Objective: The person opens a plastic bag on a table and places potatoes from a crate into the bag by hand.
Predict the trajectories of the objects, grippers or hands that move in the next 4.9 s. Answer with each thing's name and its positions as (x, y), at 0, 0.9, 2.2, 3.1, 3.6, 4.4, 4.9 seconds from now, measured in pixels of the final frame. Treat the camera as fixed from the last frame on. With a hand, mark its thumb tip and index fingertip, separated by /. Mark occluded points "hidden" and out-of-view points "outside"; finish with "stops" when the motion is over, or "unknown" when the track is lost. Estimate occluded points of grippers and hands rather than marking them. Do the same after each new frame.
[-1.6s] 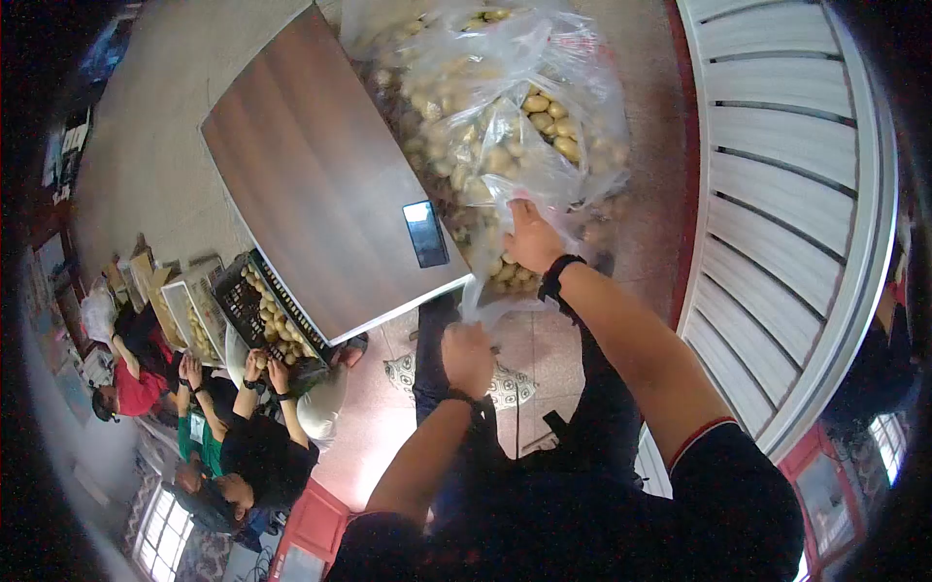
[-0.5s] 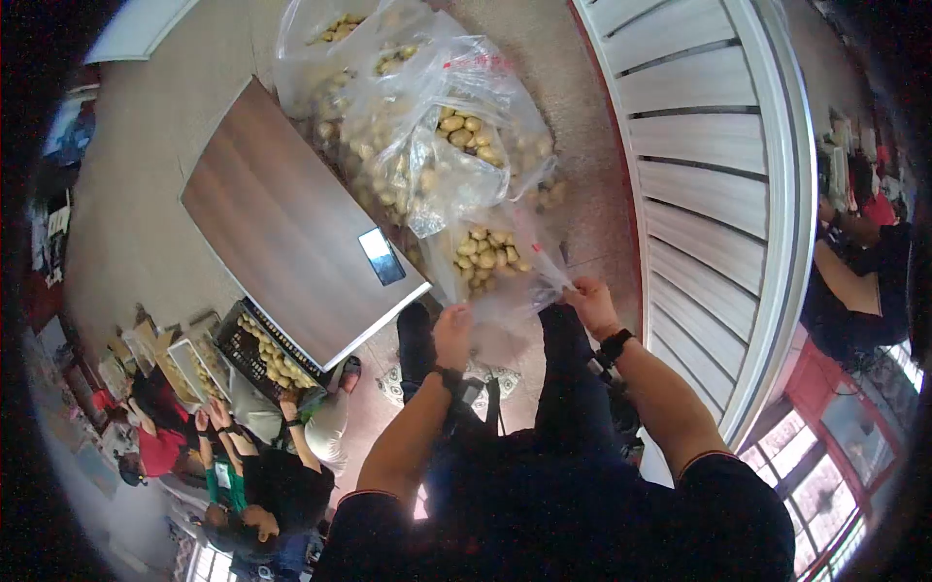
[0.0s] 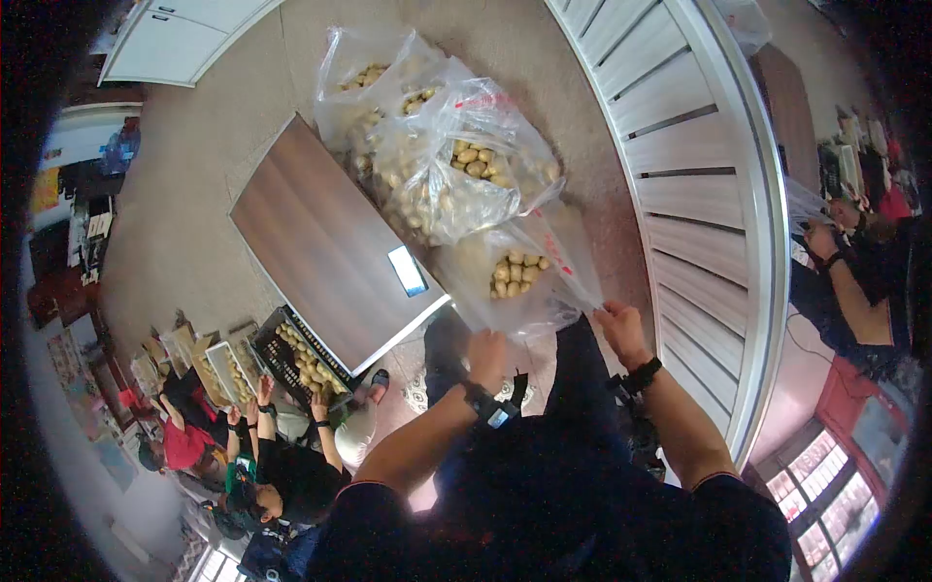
clear plastic bag of potatoes: (517, 276) (541, 315) (241, 553) (175, 429) (184, 432) (211, 406) (217, 400)
left hand: (502, 340)/(499, 340) (526, 360)/(515, 353) (254, 575)/(254, 562) (198, 459)/(201, 462) (221, 480)/(223, 481) (243, 447)/(242, 447) (261, 437)/(261, 436)
right hand: (598, 309)/(598, 312) (647, 334)/(646, 339) (99, 490)/(102, 487) (130, 369)/(135, 366) (154, 379)/(156, 378) (145, 331)/(149, 329) (137, 322)/(139, 320)

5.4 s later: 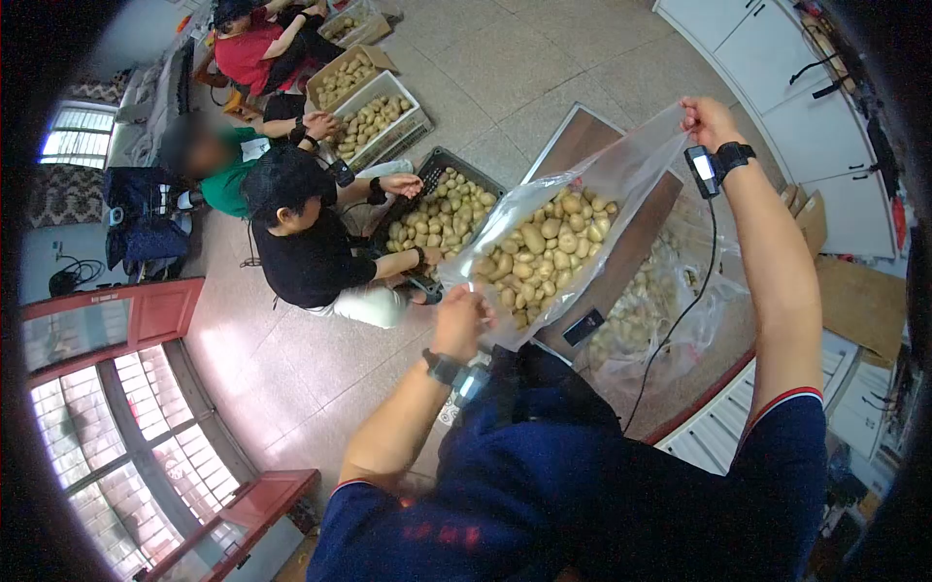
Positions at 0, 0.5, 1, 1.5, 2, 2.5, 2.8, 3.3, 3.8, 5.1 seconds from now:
clear plastic bag of potatoes: (546, 247) (558, 250) (547, 253) (538, 233) (538, 237) (536, 249) (534, 258) (524, 279) (508, 307) (522, 290)
left hand: (478, 291)/(481, 286) (474, 301)/(477, 302) (446, 317)/(447, 315) (430, 297)/(428, 295) (447, 288)/(465, 271) (484, 271)/(501, 259) (511, 275)/(530, 271) (488, 278)/(486, 273) (450, 295)/(450, 288) (483, 325)/(484, 322)
right hand: (684, 93)/(681, 96) (659, 117)/(656, 122) (641, 175)/(639, 174) (634, 197)/(651, 174) (517, 337)/(522, 320) (522, 337)/(523, 330) (515, 325)/(518, 310) (520, 340)/(528, 323) (471, 368)/(477, 345) (521, 293)/(538, 280)

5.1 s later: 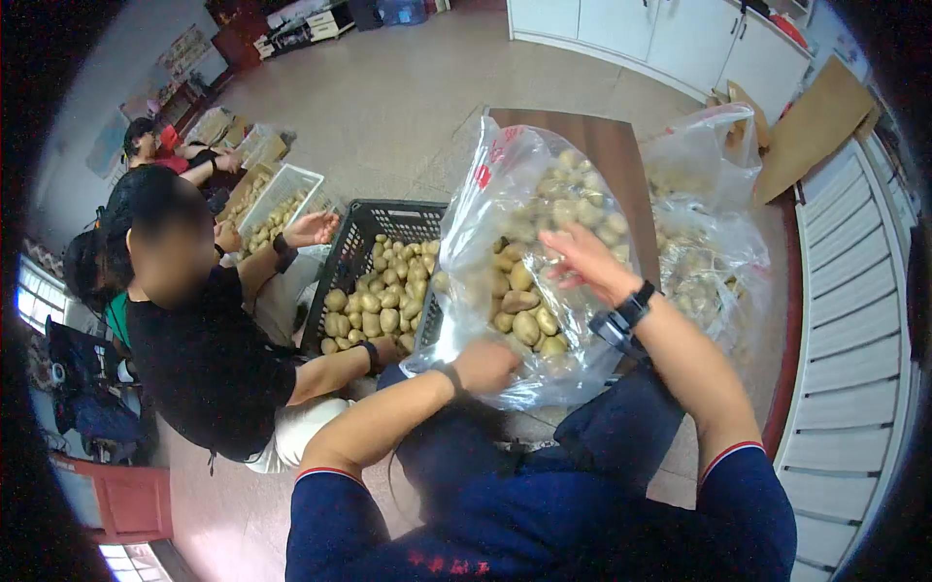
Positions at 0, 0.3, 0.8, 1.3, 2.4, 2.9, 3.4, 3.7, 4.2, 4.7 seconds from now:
clear plastic bag of potatoes: (536, 262) (528, 264) (521, 261) (538, 264) (539, 277) (533, 276) (530, 278) (531, 281) (535, 274) (535, 274)
yellow potato: hidden hidden hidden hidden hidden hidden hidden (548, 349) (546, 348) (508, 322)
left hand: (506, 373)/(506, 369) (507, 362)/(510, 357) (471, 354)/(472, 352) (518, 337)/(519, 322) (454, 295)/(437, 268) (456, 294)/(450, 282) (487, 354)/(495, 341) (492, 365)/(493, 359) (494, 332)/(490, 320) (500, 304)/(502, 309)
right hand: (539, 238)/(551, 233) (482, 187)/(486, 201) (562, 149)/(568, 134) (569, 233)/(571, 211) (525, 340)/(525, 317) (540, 346)/(534, 322) (544, 377)/(545, 362) (549, 373)/(551, 362) (539, 357)/(558, 333) (519, 299)/(511, 309)

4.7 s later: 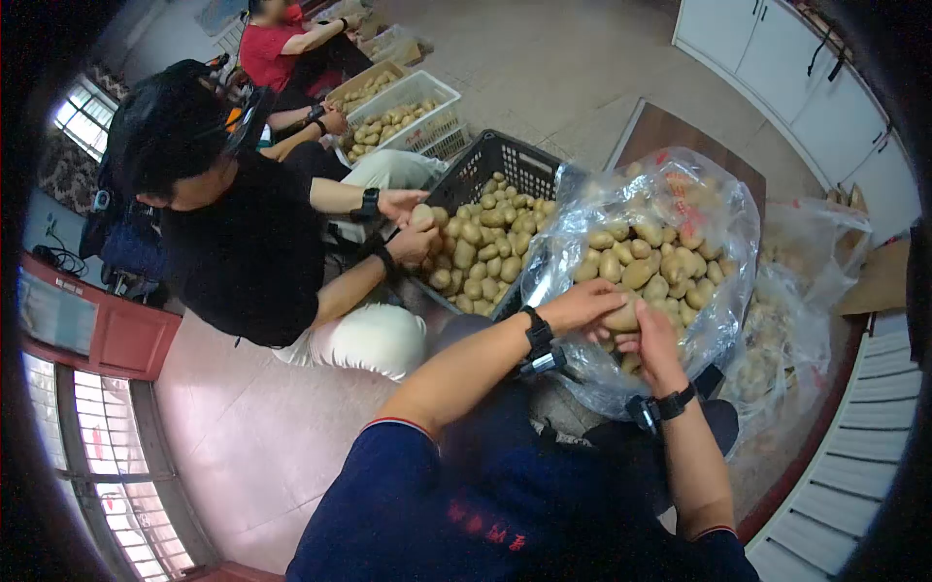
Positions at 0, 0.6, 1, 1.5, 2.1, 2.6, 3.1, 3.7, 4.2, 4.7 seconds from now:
yellow potato: (622, 316) (535, 245) (490, 242) (513, 242) (513, 245) (521, 245) (520, 245) (502, 247) (488, 246) (514, 240)
left hand: (625, 296)/(620, 300) (542, 245)/(544, 234) (504, 250)/(487, 242) (526, 247)/(511, 242) (519, 245)/(510, 245) (526, 238)/(524, 236) (515, 233)/(518, 230) (501, 233)/(502, 229) (495, 259)/(478, 250) (517, 234)/(517, 231)
right hand: (641, 299)/(626, 304) (640, 335)/(633, 346) (635, 499)/(632, 504) (579, 486)/(578, 486) (575, 486)/(574, 483) (571, 490)/(571, 485) (588, 517)/(588, 509) (655, 498)/(639, 485) (648, 323)/(657, 303) (652, 321)/(668, 300)

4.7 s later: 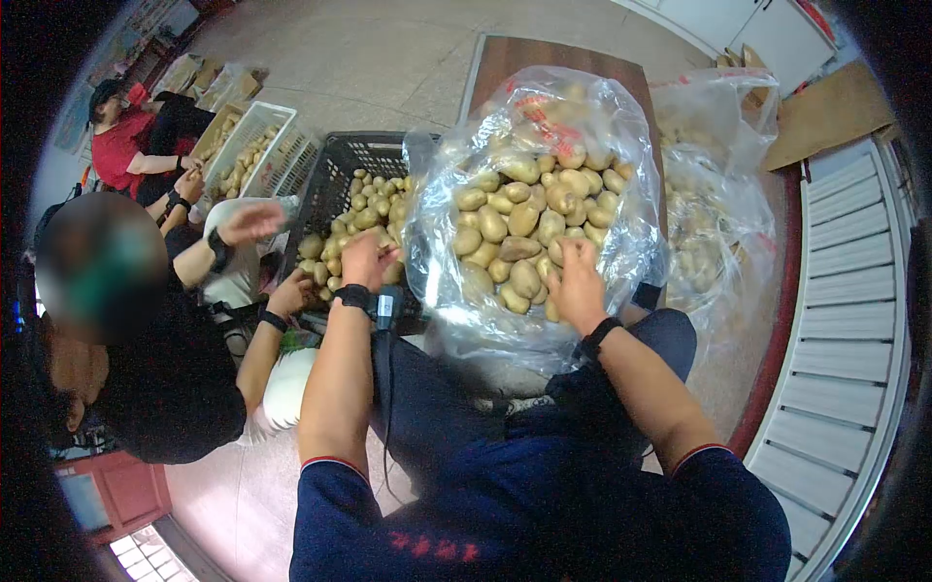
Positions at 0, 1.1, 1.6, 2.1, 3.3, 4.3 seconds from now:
yellow potato: (559, 252) (477, 278) (421, 241) (391, 243) hidden hidden
yellow potato: hidden hidden hidden hidden (472, 265) (384, 241)
left hand: (382, 233)/(382, 229) (478, 258)/(484, 257) (409, 221)/(422, 221) (380, 229)/(388, 230) (456, 243)/(458, 251) (377, 234)/(387, 241)
right hand: (554, 266)/(563, 237) (482, 271)/(484, 273) (523, 258)/(526, 230) (516, 254)/(511, 240) (485, 248)/(481, 251) (524, 296)/(523, 266)

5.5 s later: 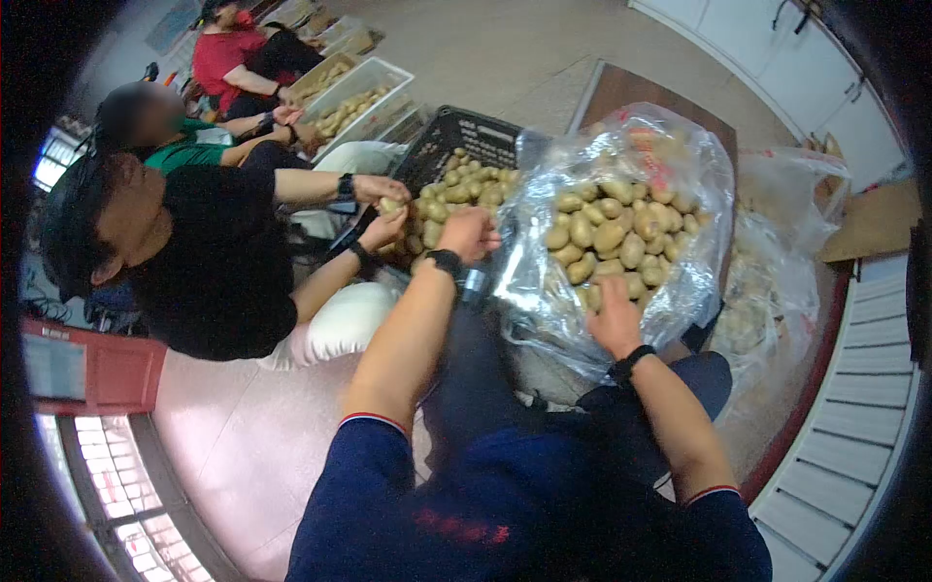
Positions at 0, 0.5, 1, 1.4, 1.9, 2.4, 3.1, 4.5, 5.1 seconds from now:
yellow potato: (594, 297) (594, 272) (556, 267) (536, 237) (515, 230) (503, 228) (464, 218) hidden hidden
yellow potato: hidden hidden hidden hidden hidden hidden hidden (609, 296) (565, 277)
left hand: (490, 208)/(492, 213) (533, 216)/(534, 222) (563, 239)/(567, 252) (536, 209)/(540, 215) (512, 202)/(519, 215) (503, 206)/(508, 211) (449, 200)/(458, 205) (529, 213)/(532, 215) (579, 255)/(577, 266)
right hand: (593, 306)/(599, 278) (606, 274)/(597, 251) (570, 262)/(560, 268) (588, 400)/(571, 374) outside outside (595, 285)/(579, 245) (608, 303)/(613, 278) (567, 275)/(565, 276)

